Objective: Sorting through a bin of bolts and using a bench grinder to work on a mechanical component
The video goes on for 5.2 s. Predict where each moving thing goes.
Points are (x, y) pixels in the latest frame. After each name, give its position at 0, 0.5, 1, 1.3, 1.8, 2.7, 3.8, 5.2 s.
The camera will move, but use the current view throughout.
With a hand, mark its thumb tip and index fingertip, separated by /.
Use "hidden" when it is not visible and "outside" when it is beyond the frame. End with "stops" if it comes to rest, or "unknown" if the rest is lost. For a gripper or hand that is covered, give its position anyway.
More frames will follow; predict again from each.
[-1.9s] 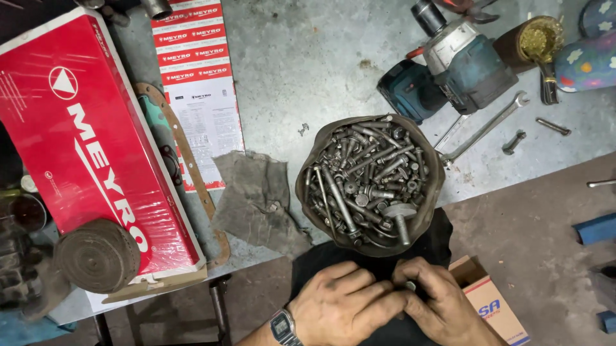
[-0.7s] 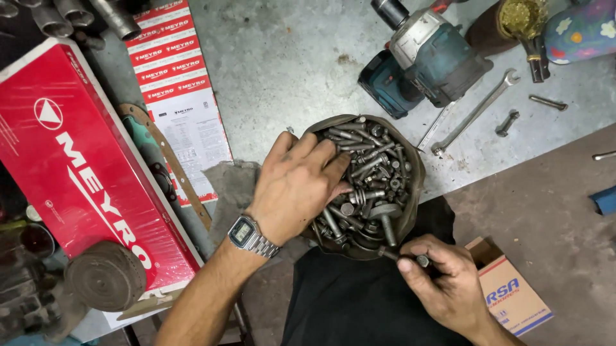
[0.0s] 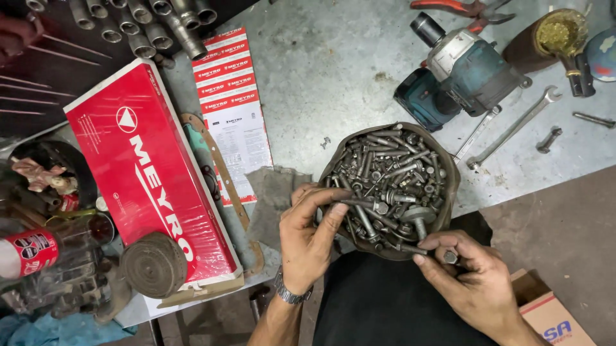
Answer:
dark hex bolts: (431, 253) (431, 258) (427, 272) (420, 275) (445, 274) hidden hidden hidden
left hand: (344, 205)/(347, 195) (339, 208)/(340, 197) (356, 212)/(345, 198) (401, 284)/(397, 266) (336, 207)/(331, 182) (387, 246)/(380, 237) (367, 306)/(354, 303) (396, 198)/(403, 191)
right hand: (419, 257)/(423, 248) (421, 262)/(427, 259) (429, 263)/(446, 284) (424, 274)/(422, 275) (454, 269)/(434, 256) (442, 305)/(428, 281) outside (439, 194)/(424, 189)

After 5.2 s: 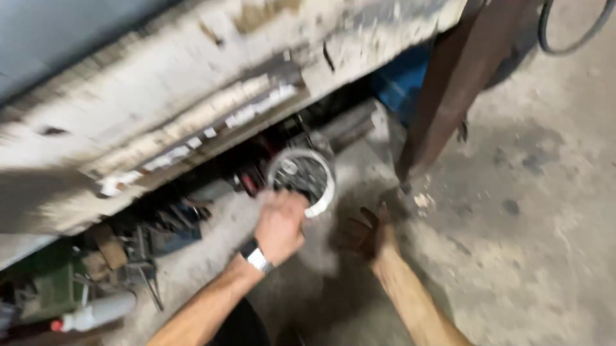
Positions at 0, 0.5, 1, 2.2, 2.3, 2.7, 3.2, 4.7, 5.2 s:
white-rimmed tin can of nuts: (301, 180) (241, 240) hidden outside hidden hidden hidden hidden hidden

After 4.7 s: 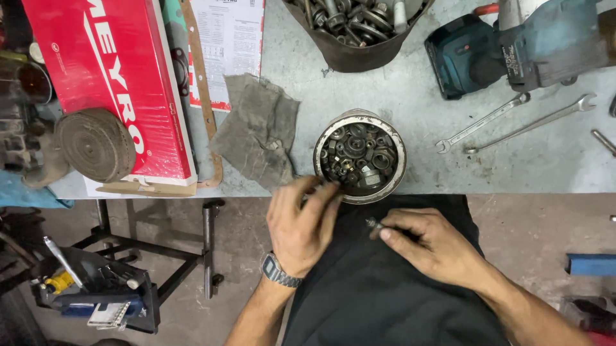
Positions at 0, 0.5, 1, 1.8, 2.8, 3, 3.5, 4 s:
short dark hex bolt: (377, 227) (406, 200) (422, 185) (388, 209) (369, 218) (369, 227) (369, 228) (432, 187)
small steel nut: hidden hidden hidden (351, 199) (350, 220) (353, 229) (349, 226) hidden
left hand: (338, 196)/(332, 184) (373, 150)/(374, 146) (367, 157)/(367, 155) (353, 206)/(352, 190) (358, 226)/(360, 209) (360, 232)/(363, 216) (356, 232)/(353, 225) (347, 221)/(348, 208)
right hand: (380, 233)/(377, 238) (409, 214)/(396, 209) (435, 199)/(418, 182) (403, 221)/(378, 210) (383, 217)/(363, 230) (381, 223)/(364, 233) (373, 236)/(376, 222) (441, 195)/(430, 204)

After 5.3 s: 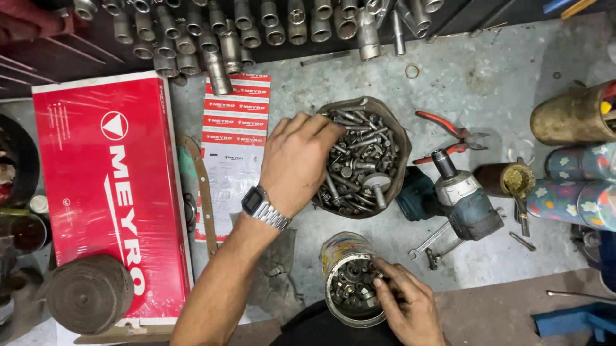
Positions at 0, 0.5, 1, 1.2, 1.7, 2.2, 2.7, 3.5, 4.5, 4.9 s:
steel hex bolt: hidden (322, 218) (339, 331) (336, 337) outside outside outside hidden (326, 335) outside
left hand: (317, 145)/(338, 130) (334, 233)/(333, 210) (340, 338)/(332, 317) (336, 343)/(328, 324) outside outside outside outside (316, 329)/(297, 344) outside
right hand: (376, 284)/(375, 259) (377, 297)/(380, 283) (355, 344)/(358, 336) outside outside outside outside outside (332, 336)/(331, 320) outside/(332, 334)

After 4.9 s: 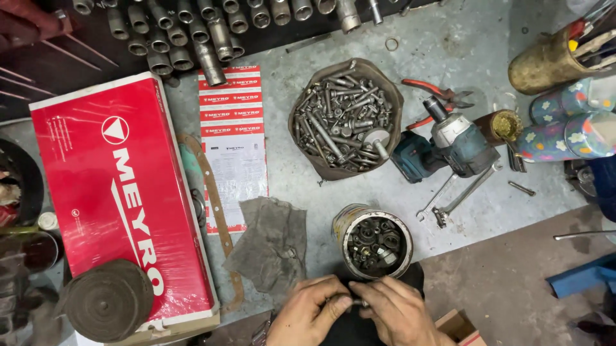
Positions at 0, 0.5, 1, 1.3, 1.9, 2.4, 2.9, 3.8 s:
steel hex bolt: (358, 303) (392, 309) (398, 269) (392, 261) (395, 260) (398, 260) (401, 244) hidden
left hand: (351, 298)/(345, 305) (384, 309)/(375, 308) (390, 265)/(382, 285) (386, 252)/(380, 255) (382, 248)/(376, 253) (398, 253)/(383, 257) (397, 239)/(384, 236) (352, 111)/(342, 101)
right hand: (362, 302)/(354, 283) (391, 310)/(392, 299) (396, 272)/(389, 262) (396, 259)/(383, 249) (399, 252)/(390, 248) (399, 262)/(393, 258) (417, 246)/(405, 245) (419, 267)/(422, 255)

